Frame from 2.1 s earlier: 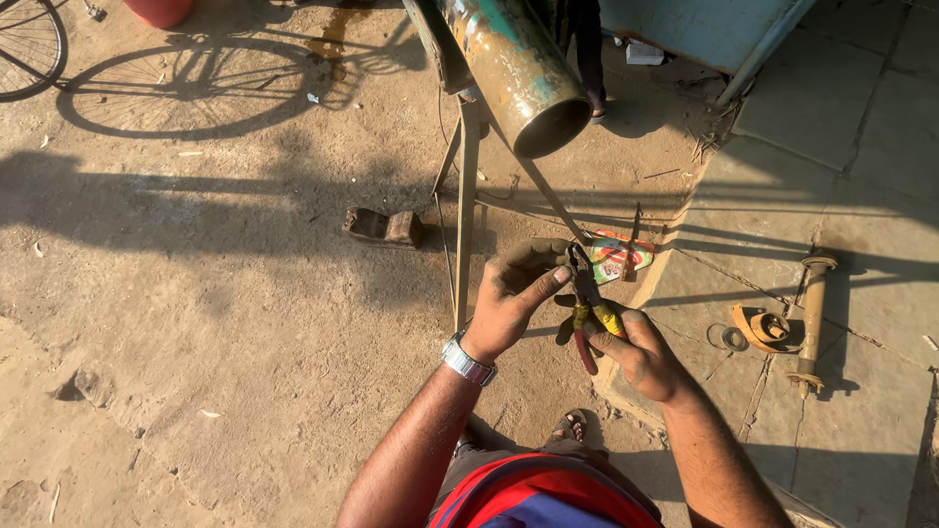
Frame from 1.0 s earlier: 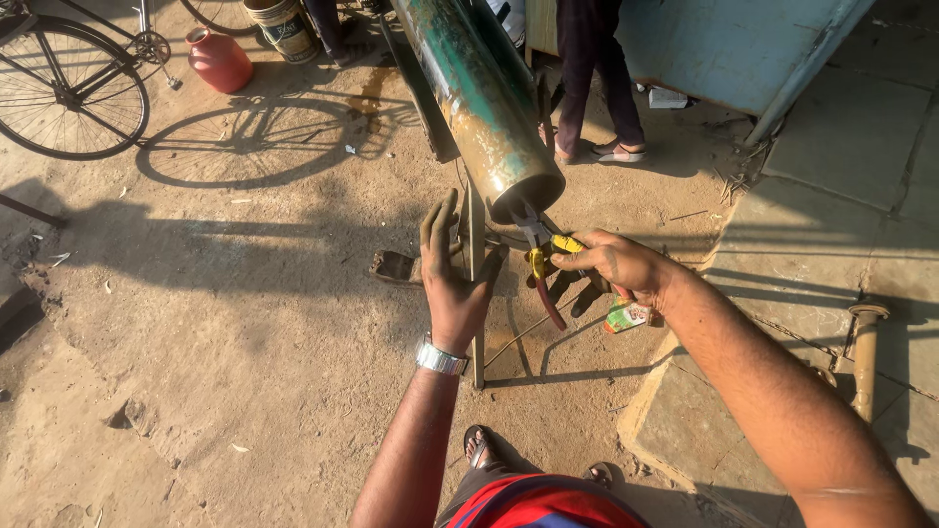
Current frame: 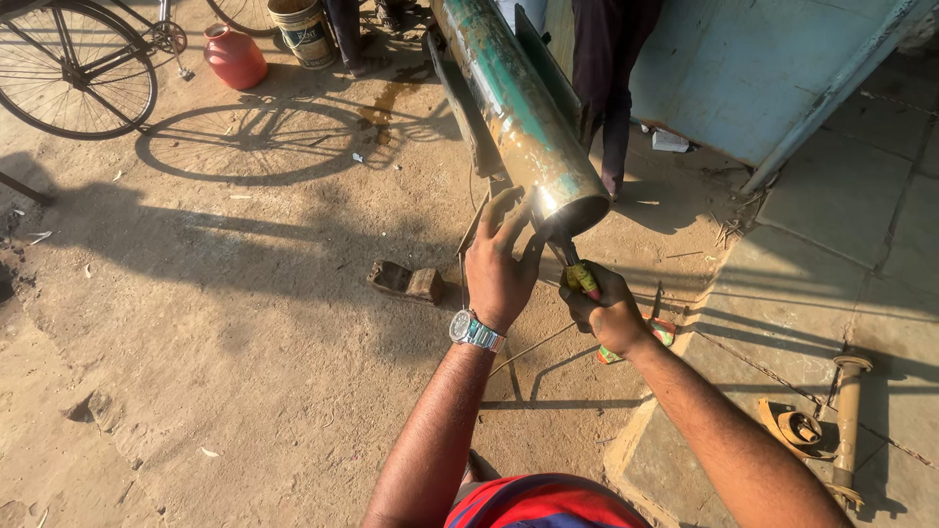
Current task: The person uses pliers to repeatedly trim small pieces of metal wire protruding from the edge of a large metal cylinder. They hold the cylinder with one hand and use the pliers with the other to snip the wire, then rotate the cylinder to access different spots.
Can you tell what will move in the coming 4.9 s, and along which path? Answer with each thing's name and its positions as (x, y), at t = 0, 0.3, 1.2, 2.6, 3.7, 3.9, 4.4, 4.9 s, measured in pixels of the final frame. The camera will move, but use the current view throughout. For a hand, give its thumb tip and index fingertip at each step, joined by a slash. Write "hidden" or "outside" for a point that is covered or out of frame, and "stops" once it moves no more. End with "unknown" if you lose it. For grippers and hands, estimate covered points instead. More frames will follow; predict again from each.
pliers with yellow and red handles: (574, 267) (788, 305) (597, 335) (545, 368) (524, 269) (534, 274) (535, 271) (629, 265)
left hand: (547, 235)/(532, 193) (556, 231)/(546, 188) (494, 280)/(484, 242) (474, 320)/(472, 304) (499, 271)/(439, 203) (506, 249)/(488, 179) (553, 274)/(560, 280) (648, 291)/(641, 280)
right hand: (553, 287)/(557, 286) (744, 275)/(765, 270) (585, 361)/(577, 368) (557, 399)/(548, 372) (510, 300)/(516, 298) (511, 303)/(524, 302) (538, 307)/(525, 302) (619, 311)/(605, 300)

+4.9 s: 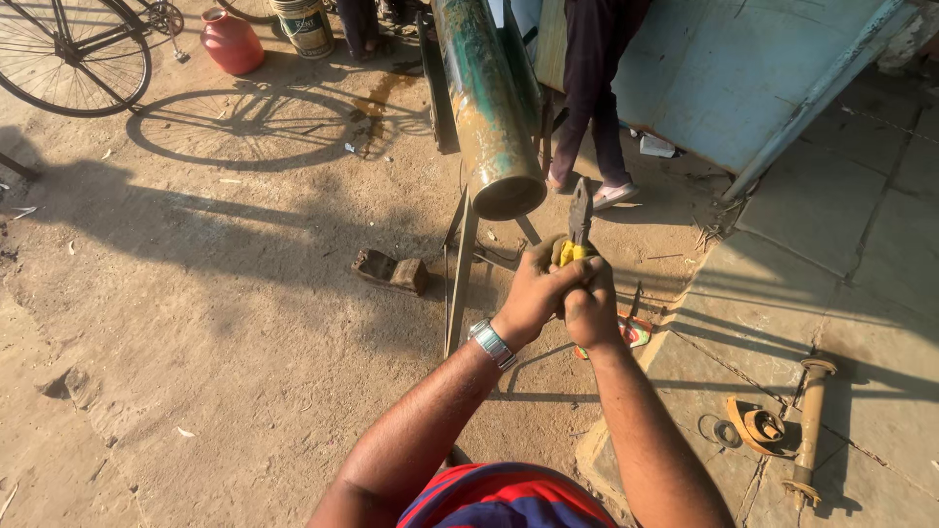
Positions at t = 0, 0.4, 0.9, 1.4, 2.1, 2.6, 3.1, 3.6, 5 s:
pliers with yellow and red handles: (577, 241) (541, 284) (510, 291) (472, 304) (519, 313) (528, 335) (540, 349) (575, 320) (510, 262)
left hand: (591, 263)/(588, 255) (532, 274)/(527, 244) (486, 257)/(493, 236) (442, 240)/(445, 242) (504, 287)/(498, 284) (470, 273)/(464, 277) (524, 319)/(512, 301) (504, 283)/(491, 256) (500, 256)/(499, 257)
right hand: (566, 282)/(555, 272) (534, 307)/(519, 308) (510, 315)/(489, 304) (482, 332)/(462, 309) (517, 331)/(505, 313) (515, 347)/(506, 335) (527, 362)/(519, 361) (556, 327)/(547, 313) (522, 286)/(504, 291)

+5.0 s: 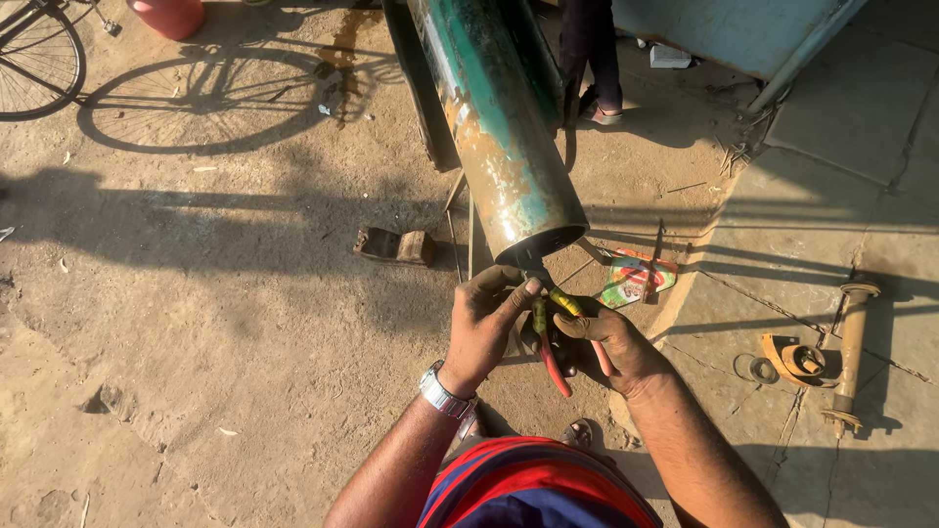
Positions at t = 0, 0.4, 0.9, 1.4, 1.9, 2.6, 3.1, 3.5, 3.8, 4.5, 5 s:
pliers with yellow and red handles: (544, 289) (542, 282) (536, 278) (535, 278) (534, 279) (590, 327) (578, 335) (569, 338) (566, 343) (562, 298) (536, 274)
left hand: (534, 289)/(532, 286) (530, 283)/(532, 281) (528, 274)/(531, 276) (526, 273)/(530, 273) (528, 268)/(535, 262) (570, 299)/(576, 281) (550, 299)/(545, 290) (503, 281)/(508, 292) (530, 323)/(526, 313) (499, 308)/(498, 303) (521, 298)/(524, 278)
right hand: (562, 317)/(540, 317) (560, 317)/(537, 319) (551, 307)/(528, 299) (549, 308)/(531, 307) (527, 313)/(524, 305) (582, 356)/(573, 346) (584, 370)/(582, 329) (576, 372)/(568, 337) (567, 364)/(566, 333) (569, 333)/(553, 323) (554, 293)/(537, 286)

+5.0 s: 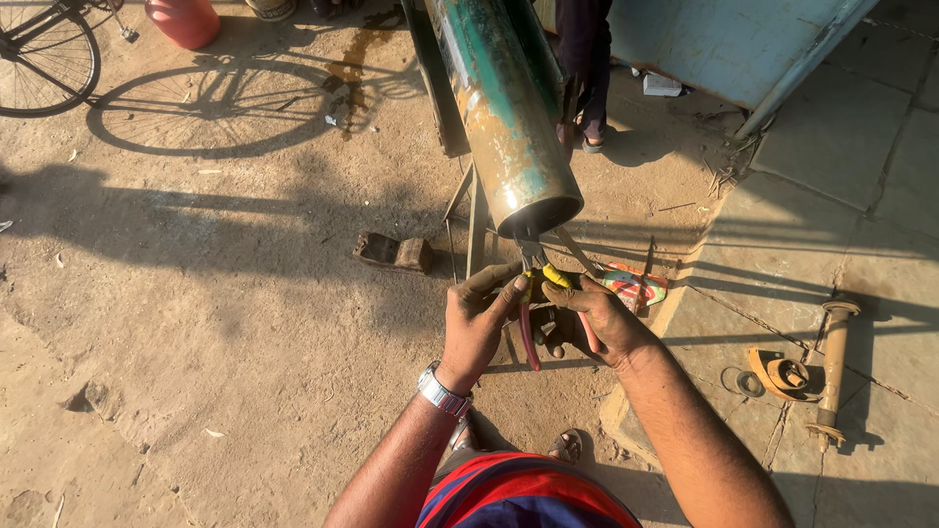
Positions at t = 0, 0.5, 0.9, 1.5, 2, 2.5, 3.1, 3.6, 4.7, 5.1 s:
pliers with yellow and red handles: (537, 267) (543, 265) (541, 266) (563, 307) (546, 329) (533, 333) (548, 338) (542, 333) (533, 266) (540, 262)
left hand: (523, 286)/(525, 269) (532, 287)/(534, 269) (522, 276)/(531, 272) (540, 274)/(545, 263) (521, 302)/(523, 289) (503, 287)/(501, 292) (529, 316)/(525, 307) (507, 306)/(499, 310) (490, 305)/(485, 297) (558, 301)/(543, 265)
right hand: (554, 285)/(537, 280) (557, 279)/(536, 289) (536, 288)/(540, 303) (557, 324)/(550, 335) (541, 344)/(527, 342) (542, 356)/(539, 326) (543, 350)/(543, 325) (545, 350)/(544, 322) (522, 298)/(521, 294) (521, 300)/(523, 296)

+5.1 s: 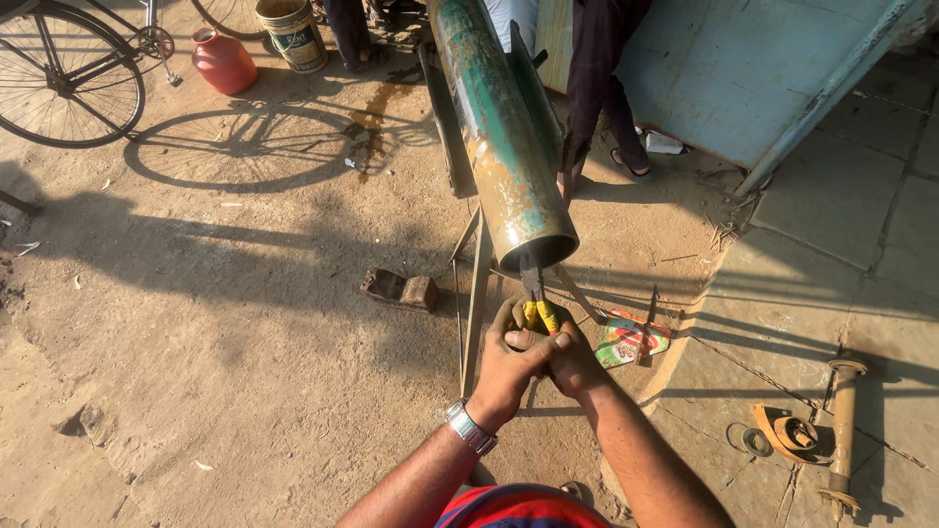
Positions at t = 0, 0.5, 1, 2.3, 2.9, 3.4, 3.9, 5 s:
pliers with yellow and red handles: (537, 299) (602, 310) (562, 342) (566, 339) (554, 312) (553, 309) (575, 302) (562, 309)
left hand: (553, 336)/(540, 302) (619, 352)/(605, 323) (558, 324)/(547, 291) (537, 368)/(527, 351) (527, 330)/(536, 306) (534, 336)/(537, 306) (589, 341)/(567, 293) (563, 331)/(558, 301)
right hand: (518, 336)/(521, 332) (586, 345)/(578, 336) (570, 380)/(553, 359) (569, 367)/(579, 320) (557, 326)/(543, 331) (559, 327)/(548, 330) (556, 316)/(564, 332) (569, 320)/(554, 329)

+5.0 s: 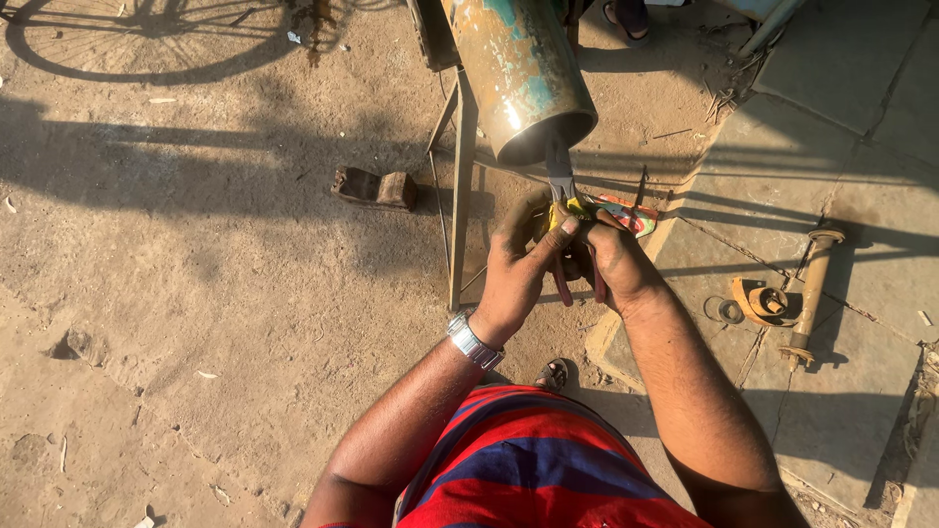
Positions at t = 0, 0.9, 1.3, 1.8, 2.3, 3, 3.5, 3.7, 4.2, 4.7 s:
pliers with yellow and red handles: (565, 201) (583, 192) (594, 194) (634, 238) (614, 269) (590, 247) (536, 204) (511, 191) (516, 188) (656, 199)
left hand: (569, 227)/(561, 192) (615, 216)/(593, 180) (607, 197)/(602, 189) (626, 196)/(628, 183) (567, 205)/(563, 188) (606, 35)/(594, 30) (570, 54)/(564, 66) (562, 58)/(557, 68) (560, 58)/(555, 48) (508, 112)/(478, 48)
right hand: (572, 212)/(555, 224) (564, 215)/(559, 205) (592, 232)/(590, 231) (631, 274)/(622, 269) (612, 292)/(586, 268) (584, 299)/(566, 280) (553, 242)/(538, 227) (534, 229)/(509, 214) (516, 226)/(506, 222) (615, 225)/(620, 201)

